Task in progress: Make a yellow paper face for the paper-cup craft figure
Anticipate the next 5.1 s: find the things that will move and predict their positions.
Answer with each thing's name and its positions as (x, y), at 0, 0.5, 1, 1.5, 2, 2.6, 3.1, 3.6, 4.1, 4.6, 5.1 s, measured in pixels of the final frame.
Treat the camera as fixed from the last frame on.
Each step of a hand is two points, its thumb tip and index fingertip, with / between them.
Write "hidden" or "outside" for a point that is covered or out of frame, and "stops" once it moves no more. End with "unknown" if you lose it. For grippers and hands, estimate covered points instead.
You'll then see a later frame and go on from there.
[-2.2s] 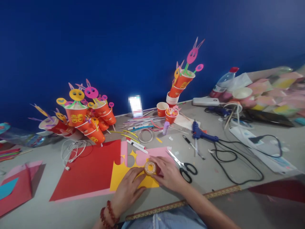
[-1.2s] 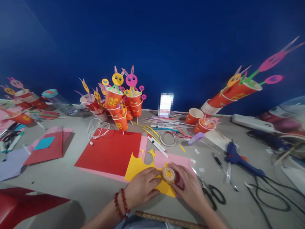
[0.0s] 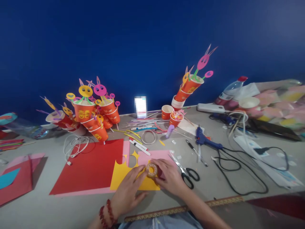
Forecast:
black and clear pen: (195, 151) (195, 151) (195, 151) (192, 145) (178, 158) (165, 154) (167, 158) (172, 174) (174, 180) (167, 185) (170, 177)
left hand: (146, 190)/(148, 171) (153, 195)/(157, 173) (155, 200)/(159, 173) (154, 200)/(158, 173) (152, 195)/(158, 173) (153, 194)/(158, 173) (152, 193)/(159, 172) (152, 193)/(158, 172) (149, 191)/(158, 174) stops
right hand: (157, 176)/(151, 161) (159, 178)/(152, 161) (168, 166)/(165, 152) (194, 147)/(194, 149) (175, 159)/(171, 159) (160, 152)/(161, 161) (161, 156)/(164, 165) (166, 170)/(166, 177) (168, 175)/(166, 182) (161, 180)/(161, 188) (165, 174)/(167, 182)

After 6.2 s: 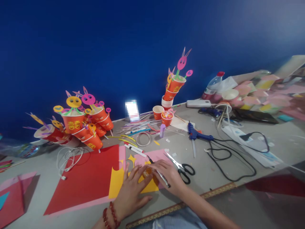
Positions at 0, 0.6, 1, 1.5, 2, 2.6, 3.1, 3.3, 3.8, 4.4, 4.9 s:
black and clear pen: (159, 172) (158, 172) (158, 172) (157, 173) (147, 155) (137, 163) (138, 161) (140, 158) (148, 153) (161, 155) (160, 180)
left hand: (148, 193)/(154, 174) (157, 192)/(153, 173) (154, 187)/(153, 174) (154, 188)/(153, 174) (153, 189)/(154, 173) (162, 198)/(153, 174) (164, 202)/(153, 174) (163, 203)/(153, 174) (162, 202)/(153, 174) (158, 197)/(152, 174) (145, 181)/(150, 173)
right hand: (156, 173)/(146, 166) (155, 172)/(147, 168) (155, 172)/(147, 167) (155, 174)/(147, 168) (143, 154)/(144, 162) (136, 163)/(138, 171) (137, 160)/(139, 168) (138, 157)/(140, 164) (147, 154)/(148, 161) (155, 155)/(151, 157) (158, 178)/(149, 173)

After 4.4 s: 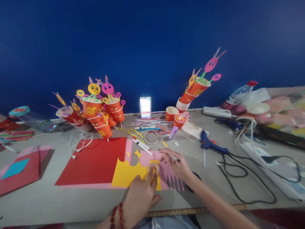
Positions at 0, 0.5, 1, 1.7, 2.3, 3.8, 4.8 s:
black and clear pen: (170, 156) (165, 181) (168, 185) (155, 193) (164, 193) (162, 172) (138, 161)
left hand: (159, 197)/(156, 173) (149, 179)/(155, 172) (148, 172)/(150, 175) (148, 173)/(153, 175) (148, 172)/(152, 175) (159, 195)/(158, 176) (164, 200)/(157, 175)
right hand: (164, 155)/(159, 157) (163, 179)/(155, 171) (165, 180)/(156, 171) (154, 188)/(149, 189) (163, 189)/(156, 190) (160, 176)/(151, 167) (139, 167)/(143, 171)

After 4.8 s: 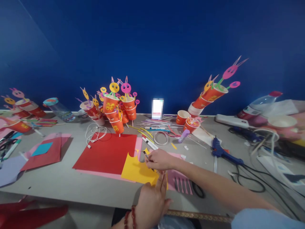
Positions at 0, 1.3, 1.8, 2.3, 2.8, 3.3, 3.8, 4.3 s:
small clear tape roll: hidden (162, 170) (161, 169) (161, 163) (161, 149) (161, 138) stops
black and clear pen: (148, 158) (149, 157) (164, 146) (184, 174) (191, 182) (204, 157) (204, 159) (198, 162)
left hand: (171, 200)/(165, 174) (174, 203)/(165, 175) (170, 194)/(165, 176) (157, 165)/(162, 163) (161, 139)/(163, 140) (151, 188)/(152, 163) (150, 186)/(152, 167) (148, 154)/(149, 156)
right hand: (148, 163)/(151, 168) (149, 160)/(151, 167) (160, 144)/(161, 154) (180, 172)/(171, 163) (187, 180)/(177, 167) (214, 169)/(198, 156) (205, 166)/(202, 159) (204, 170)/(196, 162)

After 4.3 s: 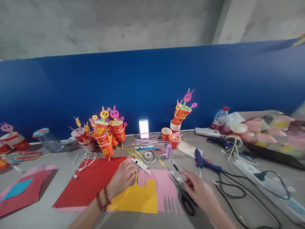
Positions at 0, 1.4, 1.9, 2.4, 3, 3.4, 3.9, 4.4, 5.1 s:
black and clear pen: (181, 174) (176, 175) (171, 174) (170, 176) (167, 166) stops
yellow paper sheet: (136, 195) (136, 195) (136, 195) (136, 195) (136, 195) (138, 196) (135, 185) (131, 171) (128, 167)
left hand: (136, 173)/(138, 175) (159, 151)/(160, 149) (157, 158)/(160, 159) (157, 162)/(160, 163) (136, 181)/(140, 172) (133, 211)/(137, 187) (123, 202)/(127, 194) (138, 186)/(139, 204) (140, 178)/(143, 184)
right hand: (187, 181)/(181, 175) (179, 178)/(174, 176) (176, 179)/(170, 177) (175, 179)/(168, 178) (169, 169)/(166, 169) (157, 183)/(153, 181) (156, 177)/(151, 177) (161, 181)/(157, 175) (192, 198)/(193, 201)

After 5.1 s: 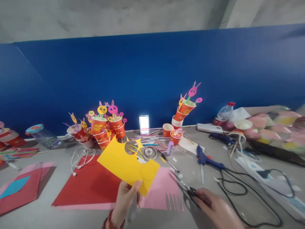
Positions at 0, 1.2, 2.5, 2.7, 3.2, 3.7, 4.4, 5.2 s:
yellow paper sheet: (129, 165) (130, 173) (128, 173) (128, 173) (129, 174) (129, 173) (129, 172) (130, 170)
black-handled scissors: (188, 190) (164, 190) (163, 189) (163, 190) (164, 192) (164, 192) (165, 193) (166, 194)
left hand: (142, 179)/(145, 184) (148, 184)/(152, 203) (149, 182)/(152, 208) (149, 183)/(152, 207) (149, 184)/(152, 206) (147, 184)/(149, 209) (145, 185)/(144, 211) (144, 185)/(144, 206)
right hand: (194, 197)/(195, 199) (165, 199)/(163, 203) (163, 196)/(165, 206) (164, 197)/(165, 206) (165, 199)/(167, 208) (164, 199)/(167, 208) (166, 200)/(169, 210) (167, 201)/(170, 211)

